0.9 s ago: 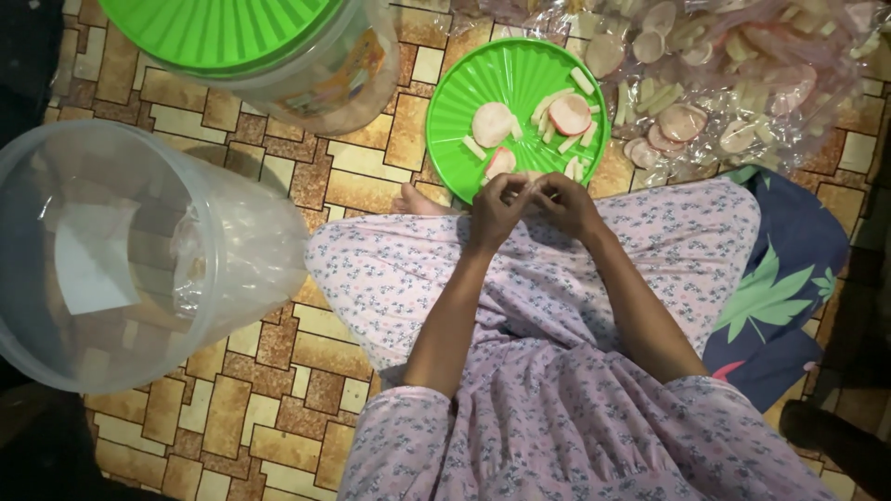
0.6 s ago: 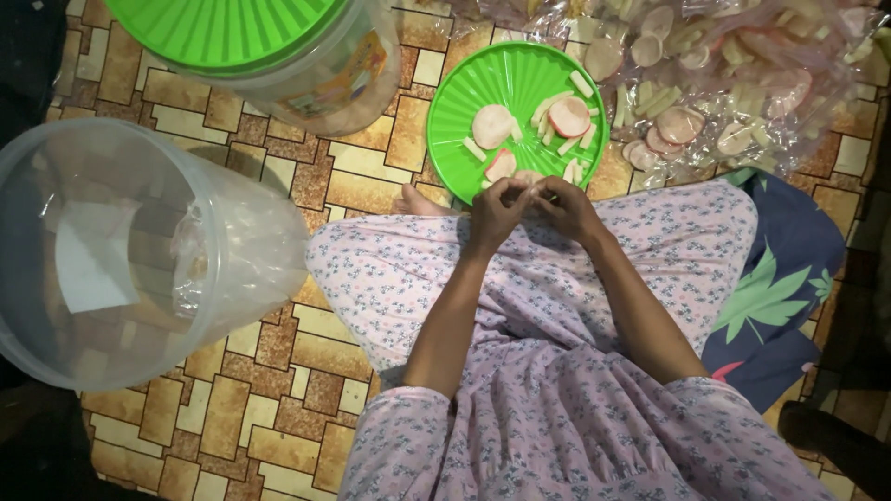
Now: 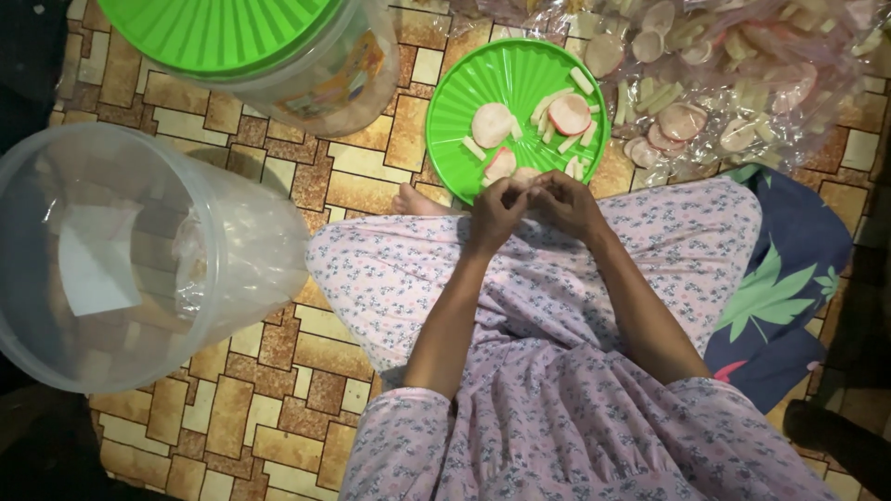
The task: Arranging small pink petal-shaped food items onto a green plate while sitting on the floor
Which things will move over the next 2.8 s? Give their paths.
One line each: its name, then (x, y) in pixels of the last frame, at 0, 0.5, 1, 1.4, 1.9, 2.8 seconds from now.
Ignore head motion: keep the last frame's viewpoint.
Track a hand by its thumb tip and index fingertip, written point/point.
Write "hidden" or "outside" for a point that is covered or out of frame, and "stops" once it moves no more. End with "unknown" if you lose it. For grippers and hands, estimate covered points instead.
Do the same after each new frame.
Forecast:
left hand: (531, 195)/(528, 191) (533, 195)/(530, 190) (532, 195)/(527, 197) (530, 193)/(524, 196) (532, 194)/(526, 197) (514, 177)/(503, 159)

